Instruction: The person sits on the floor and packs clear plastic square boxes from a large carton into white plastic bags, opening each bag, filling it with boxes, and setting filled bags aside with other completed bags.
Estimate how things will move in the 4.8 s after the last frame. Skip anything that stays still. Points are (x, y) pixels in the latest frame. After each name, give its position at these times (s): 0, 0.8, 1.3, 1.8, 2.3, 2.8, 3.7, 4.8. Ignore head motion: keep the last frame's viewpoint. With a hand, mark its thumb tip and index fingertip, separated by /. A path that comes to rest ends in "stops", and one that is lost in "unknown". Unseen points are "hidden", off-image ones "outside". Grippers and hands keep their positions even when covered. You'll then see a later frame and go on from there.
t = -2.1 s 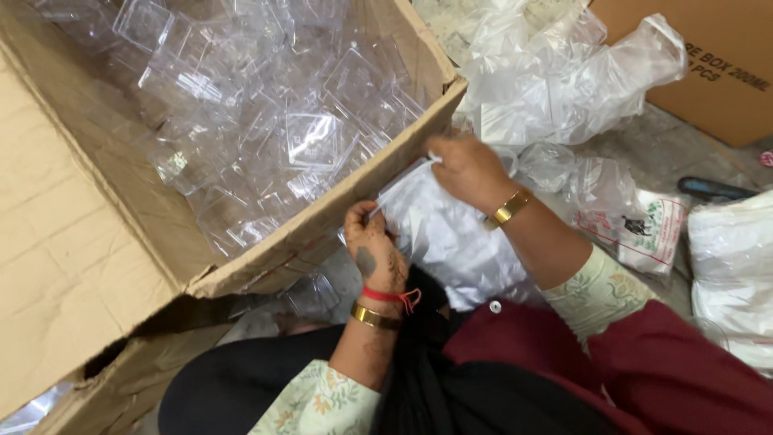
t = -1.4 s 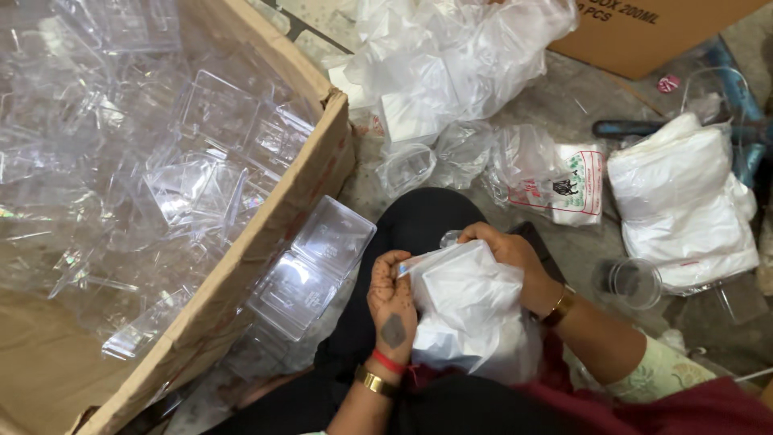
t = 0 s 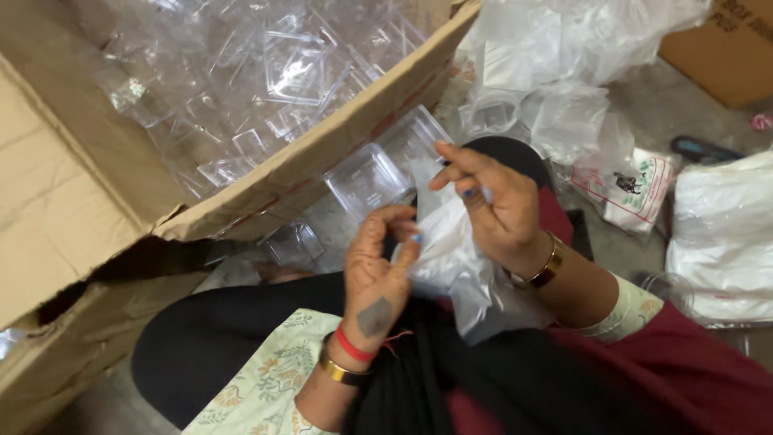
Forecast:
bunch of white plastic bags: (465, 266) (439, 277) (415, 265) (420, 257) (411, 230) (397, 254) (361, 276) (415, 302)
left hand: (412, 227)/(412, 202) (403, 236)/(400, 230) (377, 212)/(381, 219) (318, 202)/(330, 206) (340, 196)/(329, 191) (329, 219)/(321, 200) (264, 224)/(280, 218) (398, 256)/(374, 203)
right hand: (454, 183)/(441, 160) (406, 194)/(402, 190) (402, 198)/(395, 196) (416, 196)/(411, 198) (378, 159)/(381, 157) (409, 193)/(391, 175) (363, 269)/(347, 237) (376, 236)/(354, 205)

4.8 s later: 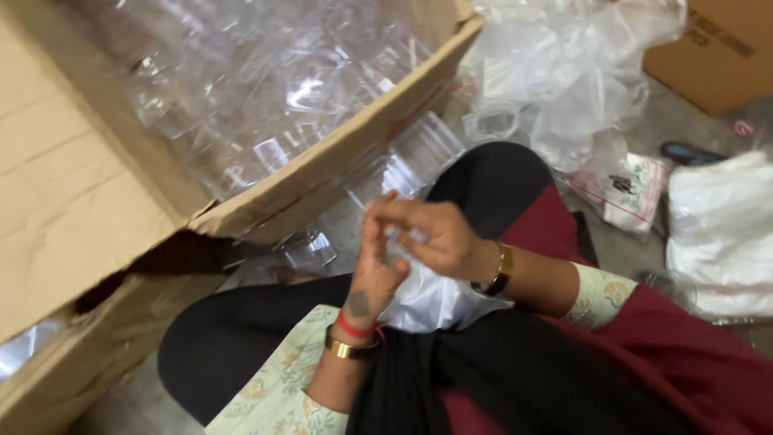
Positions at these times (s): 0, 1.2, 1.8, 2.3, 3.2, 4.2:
bunch of white plastic bags: (432, 294) (427, 257) (424, 254) (425, 256) (434, 247) (456, 223)
left hand: (414, 250)/(389, 202) (410, 223)/(395, 208) (385, 214)/(380, 202) (384, 206)/(387, 207) (360, 196)/(354, 191) (393, 172)/(397, 160)
right hand: (393, 231)/(373, 201) (438, 176)/(422, 188) (418, 191)/(407, 187) (420, 190)/(414, 190) (433, 187)/(430, 188) (451, 159)/(444, 152)

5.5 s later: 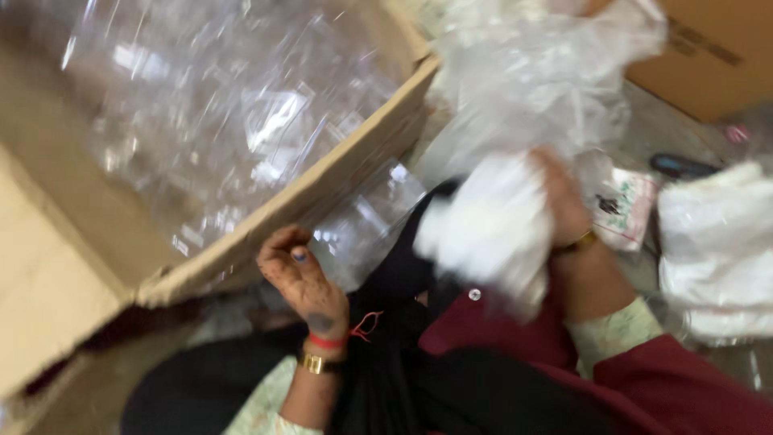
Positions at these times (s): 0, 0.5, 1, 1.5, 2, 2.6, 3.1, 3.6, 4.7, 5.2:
bunch of white plastic bags: (489, 232) (475, 243) (458, 246) (463, 261) (456, 257) (457, 219) (470, 212) (497, 207) (418, 228) (396, 249)
stack of clear square boxes: (393, 193) (393, 193) (393, 193) (393, 193) (393, 193) (393, 193) (395, 165) (437, 141) (368, 184) (333, 222)
stack of clear square boxes: (348, 230) (348, 230) (342, 234) (365, 230) hidden hidden hidden hidden hidden hidden
left hand: (300, 257)/(288, 241) (356, 228)/(343, 233) (363, 229)/(331, 228) (356, 216)/(339, 206) (362, 236)/(333, 215) (339, 290)/(306, 249) (393, 221)/(353, 188) (414, 217)/(372, 182) (348, 234)/(325, 211) (301, 247)/(300, 238)
right hand: (508, 179)/(494, 165) (474, 187)/(464, 172) (436, 194)/(429, 173) (453, 216)/(436, 185) (450, 199)/(445, 171) (469, 164)/(464, 149) (478, 161)/(477, 146) (495, 145)/(498, 130) (392, 211)/(393, 206) (350, 234)/(353, 233)

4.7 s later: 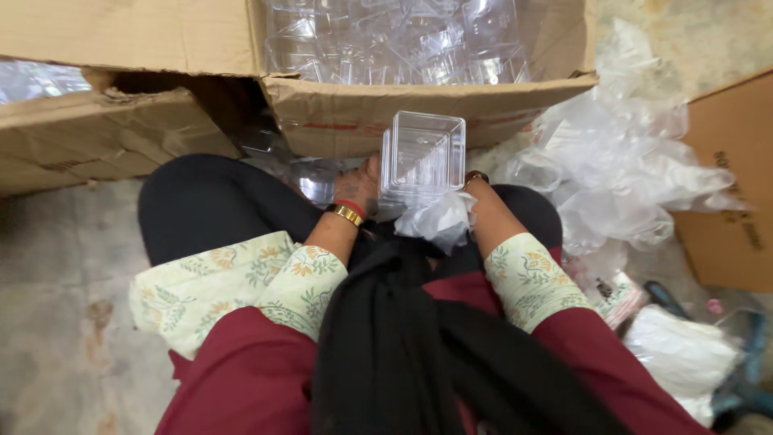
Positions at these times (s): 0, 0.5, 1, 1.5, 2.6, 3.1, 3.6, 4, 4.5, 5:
bunch of white plastic bags: (437, 220) (412, 223) (408, 251) (406, 266) (496, 254) (513, 262) (520, 288) (540, 299) (477, 285) (472, 291)
stack of clear square boxes: (423, 157) (376, 166) (369, 174) (393, 173) (412, 163) stops
left hand: (382, 183)/(377, 153) (346, 164)/(343, 158) (318, 152)/(351, 152) (333, 164)/(356, 146) (472, 285)/(472, 220) (500, 346)/(537, 257) (475, 310)/(508, 270) (477, 304)/(510, 277) (464, 245)/(460, 251) (461, 230)/(456, 233)
right hand: (428, 191)/(428, 189) (387, 184)/(385, 186) (422, 197)/(422, 192) (421, 189)/(423, 195) (563, 288)/(518, 222) (503, 328)/(485, 268) (544, 367)/(626, 240) (522, 365)/(638, 268) (520, 268)/(515, 258) (523, 242)/(481, 235)

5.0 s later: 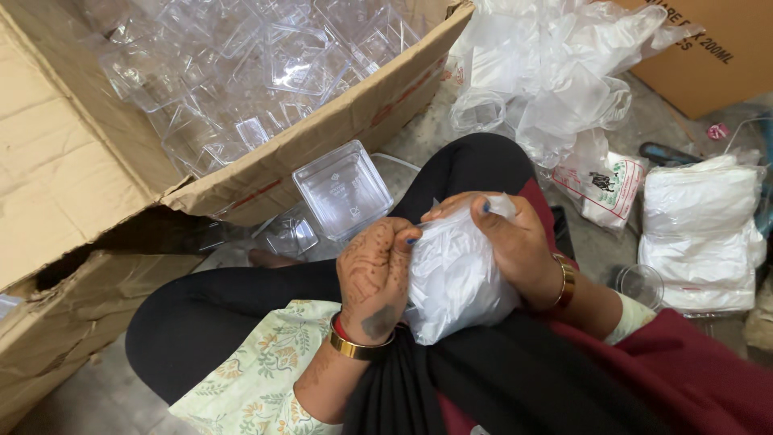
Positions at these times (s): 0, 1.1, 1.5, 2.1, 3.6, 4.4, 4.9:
bunch of white plastic bags: (457, 272) (453, 275) (445, 291) (361, 229) (422, 272) (425, 192) (409, 235)
left hand: (415, 226)/(414, 229) (399, 224)/(407, 224) (315, 231)/(343, 247) (297, 220)/(270, 178) (341, 248)/(321, 223) (380, 230)/(355, 181) (361, 206)/(355, 195)
right hand: (478, 202)/(443, 212) (462, 217)/(442, 224) (441, 255)/(443, 250) (384, 188)/(361, 143) (435, 252)/(410, 247) (440, 157)/(426, 150) (437, 167)/(401, 175)

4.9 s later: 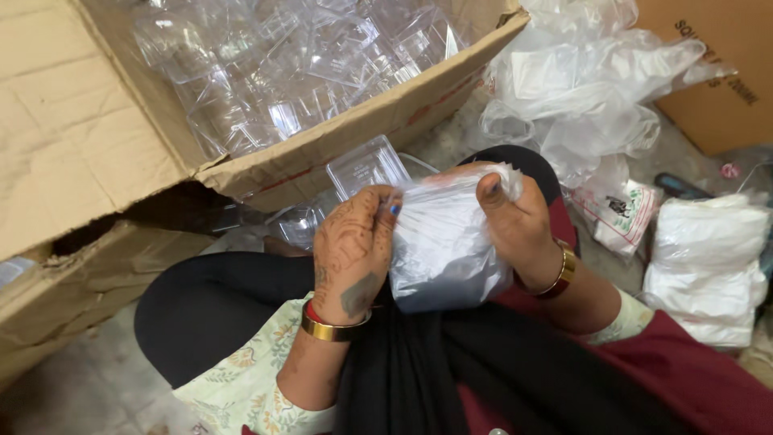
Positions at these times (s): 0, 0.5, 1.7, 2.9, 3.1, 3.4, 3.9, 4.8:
bunch of white plastic bags: (444, 242) (435, 267) (394, 197) (376, 255) (369, 265) (425, 210) (494, 168) (427, 261)
left hand: (397, 207)/(391, 194) (396, 216)/(391, 207) (345, 209)/(328, 184) (293, 239)/(291, 224) (271, 250)/(267, 227) (284, 219)/(270, 196) (284, 208)/(261, 175) (366, 199)/(363, 202)
right hand: (486, 176)/(440, 180) (438, 206)/(428, 202) (431, 174)/(417, 152) (380, 219)/(374, 197) (370, 263)/(364, 227) (440, 146)/(422, 138) (483, 102)/(478, 77) (402, 200)/(392, 197)

